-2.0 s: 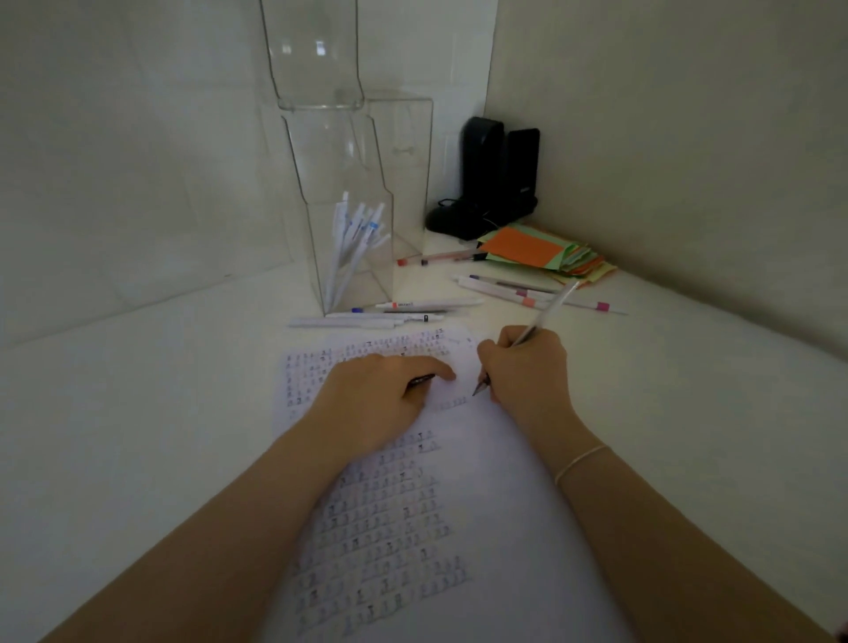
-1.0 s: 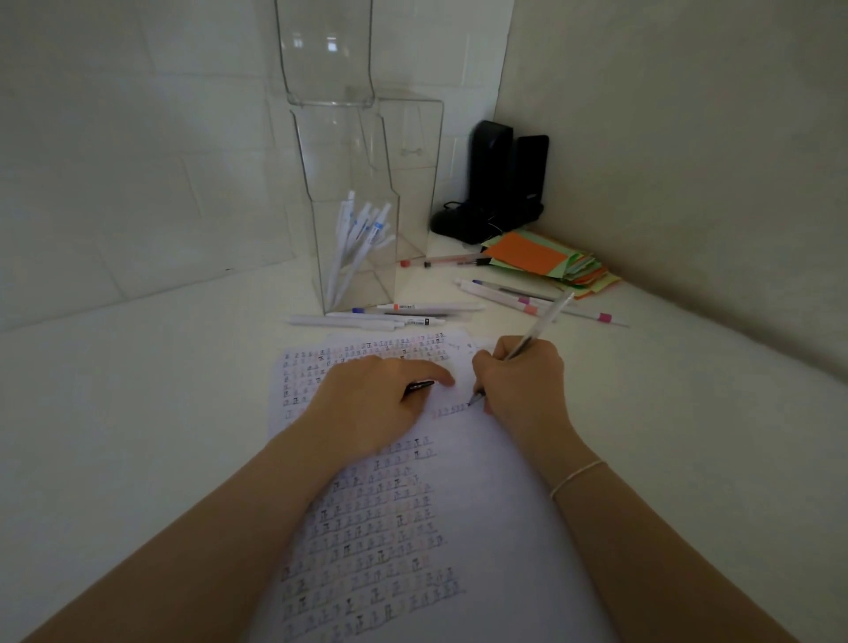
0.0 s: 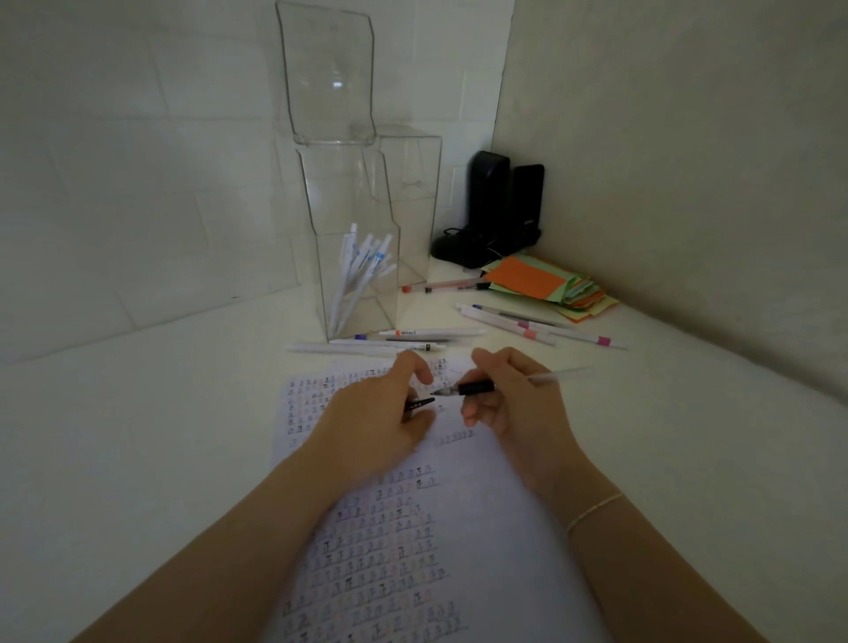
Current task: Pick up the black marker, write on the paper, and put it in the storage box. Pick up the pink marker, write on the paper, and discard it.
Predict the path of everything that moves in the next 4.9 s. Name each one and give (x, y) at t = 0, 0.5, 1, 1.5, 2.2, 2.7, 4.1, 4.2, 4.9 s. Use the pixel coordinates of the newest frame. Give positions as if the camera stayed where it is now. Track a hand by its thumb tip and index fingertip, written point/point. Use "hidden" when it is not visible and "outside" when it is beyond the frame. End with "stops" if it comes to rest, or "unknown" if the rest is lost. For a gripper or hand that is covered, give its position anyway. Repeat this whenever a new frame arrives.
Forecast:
clear pen with black grip and cap: (504, 382) (471, 388) (464, 387) (457, 272) (452, 180) (477, 149) (417, 246) stops
white marker with pink band: (506, 325) (506, 325) (506, 325) (506, 325) (506, 325) (506, 325) (506, 325) (506, 325) (475, 291)
clear pinkish storage box with hinged lid: (408, 212) (408, 212) (408, 212) (408, 212) (408, 224) (431, 217) (429, 234) stops
left hand: (436, 405)/(430, 377) (432, 405)/(433, 379) (432, 399)/(433, 374) (446, 263)/(456, 251) (428, 182)/(419, 122) (471, 24)/(471, 35) (477, 60)/outside (497, 74)/(496, 35) (448, 310)/(445, 304)
right hand: (473, 354)/(478, 377) (460, 358)/(447, 387) (466, 366)/(458, 366) (457, 285)/(445, 274) (440, 185)/(434, 181) (472, 128)/(463, 141) (459, 163)/(466, 192) (486, 194)/(491, 209) (480, 286)/(480, 282)

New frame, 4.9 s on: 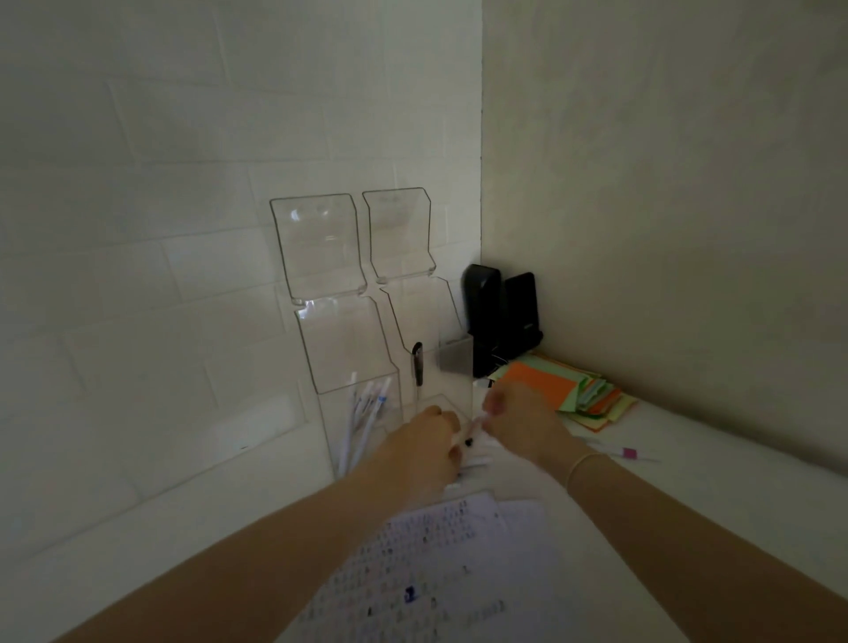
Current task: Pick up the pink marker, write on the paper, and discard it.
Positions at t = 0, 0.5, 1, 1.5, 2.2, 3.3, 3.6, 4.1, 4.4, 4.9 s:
white marker with pink band: (482, 419) (505, 401) (560, 473) (553, 541) (547, 538) (531, 571) (519, 575) (521, 568) (733, 615) hidden
left hand: (458, 442)/(454, 433) (486, 425)/(496, 449) (453, 519)/(437, 520) (490, 557)/(471, 558) (491, 557)/(468, 555) (469, 562)/(464, 547) (474, 562)/(473, 556) (484, 558)/(493, 561) (654, 583)/(675, 640) outside
right hand: (488, 410)/(487, 404) (450, 401)/(472, 415) (501, 442)/(506, 461) (518, 532)/(522, 560) (521, 530)/(535, 559) (499, 517)/(501, 546) (495, 526)/(481, 553) (503, 496)/(479, 552) (672, 499)/(675, 556) outside

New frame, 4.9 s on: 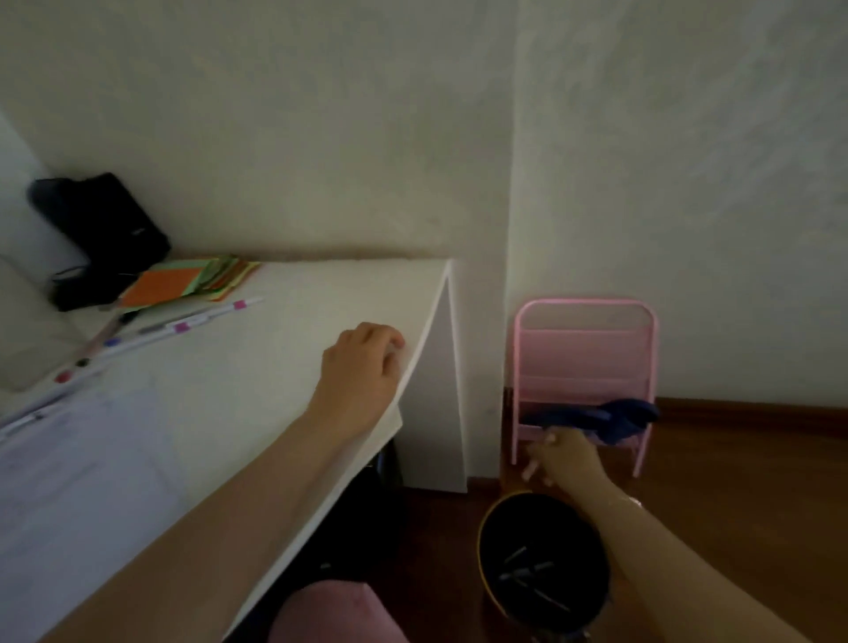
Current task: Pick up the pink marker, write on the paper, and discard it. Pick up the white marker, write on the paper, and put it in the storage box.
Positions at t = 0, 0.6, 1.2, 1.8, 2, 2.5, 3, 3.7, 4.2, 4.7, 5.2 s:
white pen with black mark: outside outside outside outside outside outside outside (117, 380) (121, 378) (121, 381) (96, 388)
left hand: (389, 353)/(401, 342) (341, 341)/(357, 326) (17, 475)/(45, 462) (7, 467)/(7, 447) outside outside/(3, 461) outside/(12, 434) (100, 483)/(80, 415) (101, 483)/(80, 414) (101, 482)/(78, 415) (64, 456)/(62, 404)
right hand: (533, 449)/(531, 460) (471, 301)/(456, 298) (65, 395)/(52, 377) (55, 398)/(54, 382) outside outside outside (110, 407)/(112, 422) (115, 407)/(125, 421) (115, 408)/(116, 421) (34, 413)/(79, 426)

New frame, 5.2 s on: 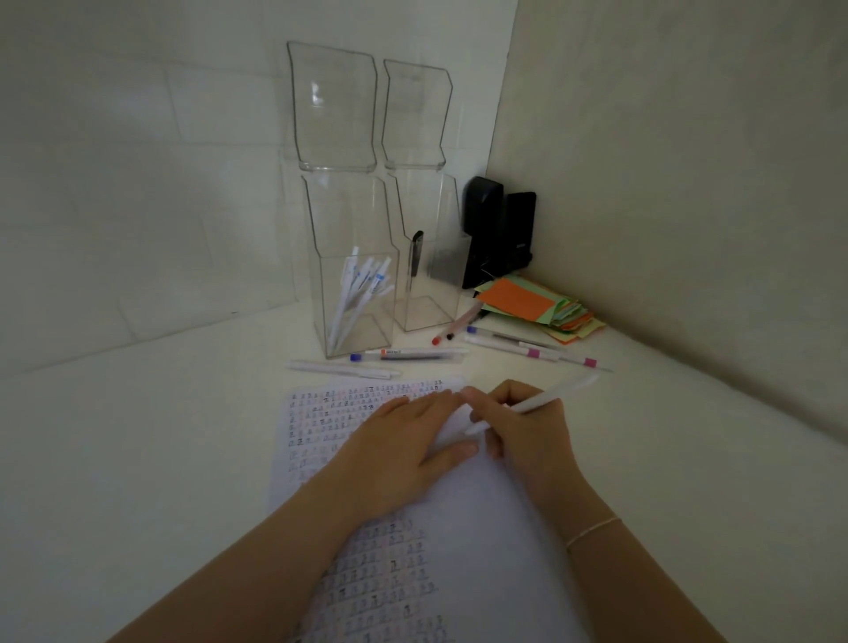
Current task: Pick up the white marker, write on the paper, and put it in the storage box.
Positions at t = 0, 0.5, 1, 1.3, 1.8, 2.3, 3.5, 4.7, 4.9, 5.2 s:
white pen with black mark: (530, 403) (503, 390) (447, 222) (347, 215) hidden hidden hidden hidden hidden hidden
white pen with red mark: (343, 370) (343, 370) (343, 370) (343, 370) (361, 363) (387, 305) (522, 376) (528, 391) (528, 391) (542, 386)
left hand: (477, 443)/(474, 386) (462, 421)/(464, 401) (385, 370)/(375, 346) (356, 376)/(356, 362) (356, 375)/(354, 365) (377, 355)/(369, 331) (474, 463)/(467, 393) (475, 483)/(463, 394) stops
right hand: (465, 386)/(482, 416) (558, 344)/(516, 374) (451, 206)/(452, 193) (347, 198)/(355, 178) (385, 372)/(382, 359) (437, 293)/(429, 293) (484, 359)/(483, 381) (496, 399)/(506, 418) (495, 400)/(504, 417) (497, 387)/(511, 410)

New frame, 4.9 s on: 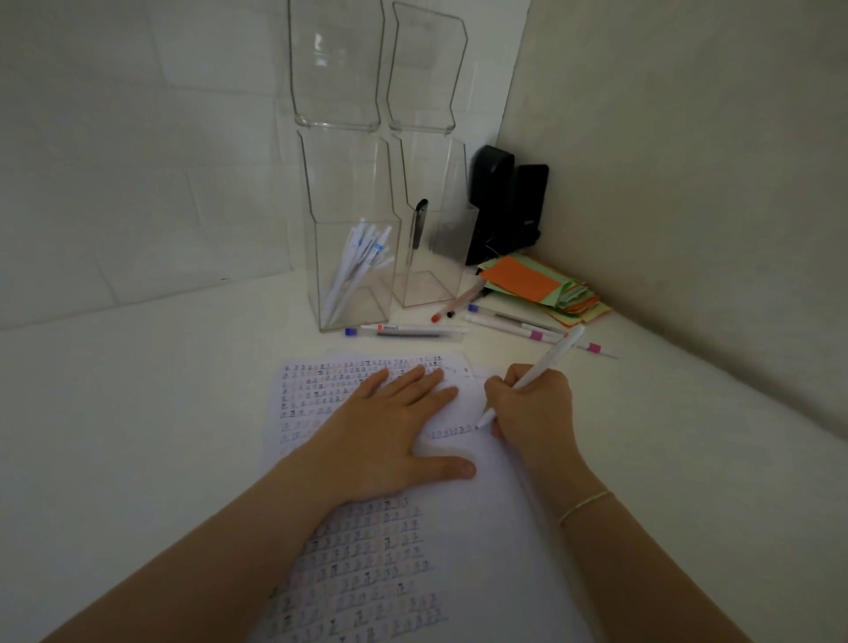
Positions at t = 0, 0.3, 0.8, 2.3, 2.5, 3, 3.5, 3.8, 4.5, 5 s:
white pen with red mark: (531, 375) (547, 370) (487, 388) (340, 251) stops
white pen with orange label: (411, 329) (411, 329) (411, 329) (411, 329) (407, 330) (418, 315) (415, 291) (434, 287) (401, 282) (507, 285)
left hand: (472, 469)/(462, 376) (472, 471)/(463, 378) (451, 409)/(465, 388) (398, 378)/(387, 335) (399, 377)/(387, 334) (385, 343)/(381, 312) (384, 335)/(399, 344) (399, 333)/(411, 343) (380, 310)/(416, 326) (401, 369)/(419, 352)
right hand: (494, 382)/(503, 400) (498, 368)/(511, 393) (481, 337)/(471, 380) (444, 260)/(439, 261) (435, 337)/(423, 328) (423, 316)/(408, 310) (428, 229)/(407, 279) (467, 219)/(421, 278) (373, 272)/(391, 297) (495, 219)/(503, 269)

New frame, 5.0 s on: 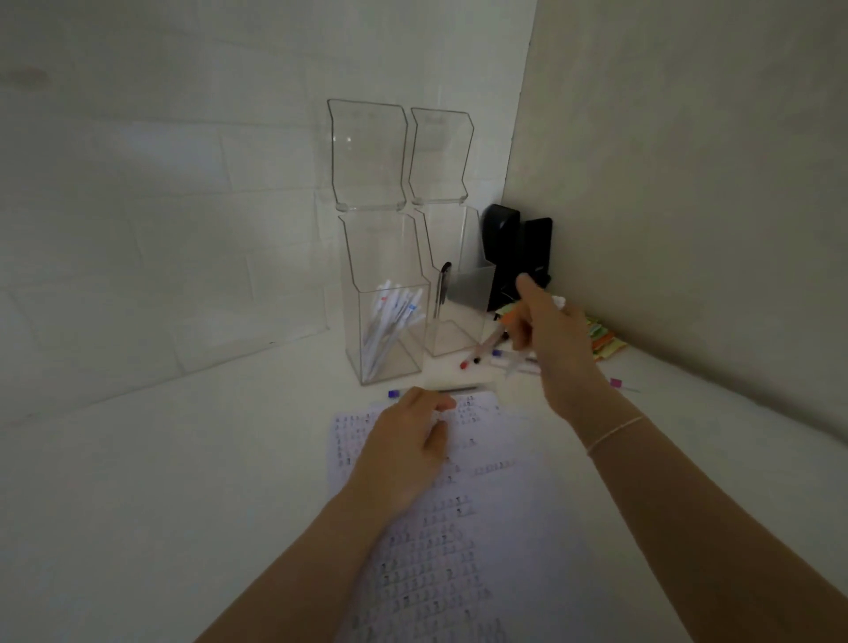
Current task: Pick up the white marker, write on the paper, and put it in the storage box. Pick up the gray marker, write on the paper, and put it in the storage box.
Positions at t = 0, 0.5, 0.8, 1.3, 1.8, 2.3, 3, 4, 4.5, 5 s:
white pen with orange label: (533, 337) (562, 402) (568, 409) (567, 409) (568, 407) (566, 407) (534, 410) (467, 232) hidden hidden
left hand: (442, 417)/(457, 399) (469, 442)/(474, 407) (469, 444)/(483, 414) (469, 445)/(484, 417) (465, 444)/(482, 418) (469, 443)/(484, 416) (492, 440)/(489, 418) (425, 415)/(407, 382) (423, 410)/(412, 393) (420, 410)/(407, 387)
right hand: (516, 281)/(529, 324) (522, 387)/(531, 400) (539, 415)/(546, 430) (538, 412)/(541, 424) (538, 413)/(539, 423) (538, 413)/(540, 426) (503, 392)/(492, 422) (476, 199)/(500, 186) (422, 253)/(410, 246) (436, 372)/(422, 369)

